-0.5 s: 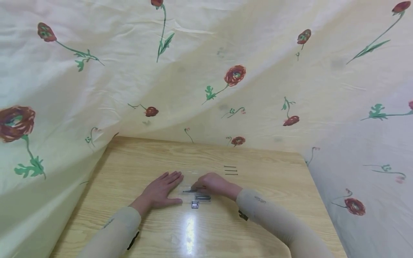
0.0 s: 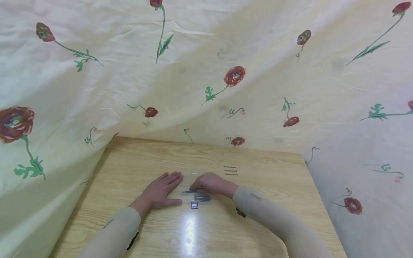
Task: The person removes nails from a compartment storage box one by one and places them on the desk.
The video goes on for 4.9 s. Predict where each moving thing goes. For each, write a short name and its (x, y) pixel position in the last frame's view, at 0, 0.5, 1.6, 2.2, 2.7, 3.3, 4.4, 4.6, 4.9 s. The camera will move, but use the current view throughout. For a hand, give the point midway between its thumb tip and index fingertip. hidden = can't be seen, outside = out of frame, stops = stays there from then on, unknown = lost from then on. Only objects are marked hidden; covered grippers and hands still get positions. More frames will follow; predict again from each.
thin metal nail: hidden hidden (199, 179) (231, 178) (231, 179) (230, 178) stops
right hand: (200, 192) (198, 191) (212, 181) (245, 180) (244, 179) stops

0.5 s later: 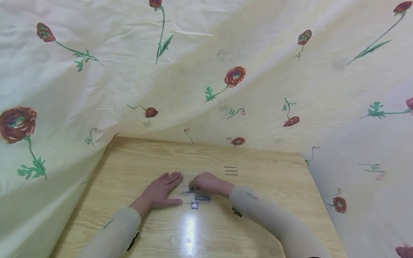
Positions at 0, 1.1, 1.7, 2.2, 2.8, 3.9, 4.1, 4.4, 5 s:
thin metal nail: hidden (199, 179) (231, 178) (231, 179) (231, 178) stops
right hand: (199, 192) (213, 181) (246, 180) (244, 179) (243, 178) (244, 178) (244, 177) (244, 177) (226, 175)

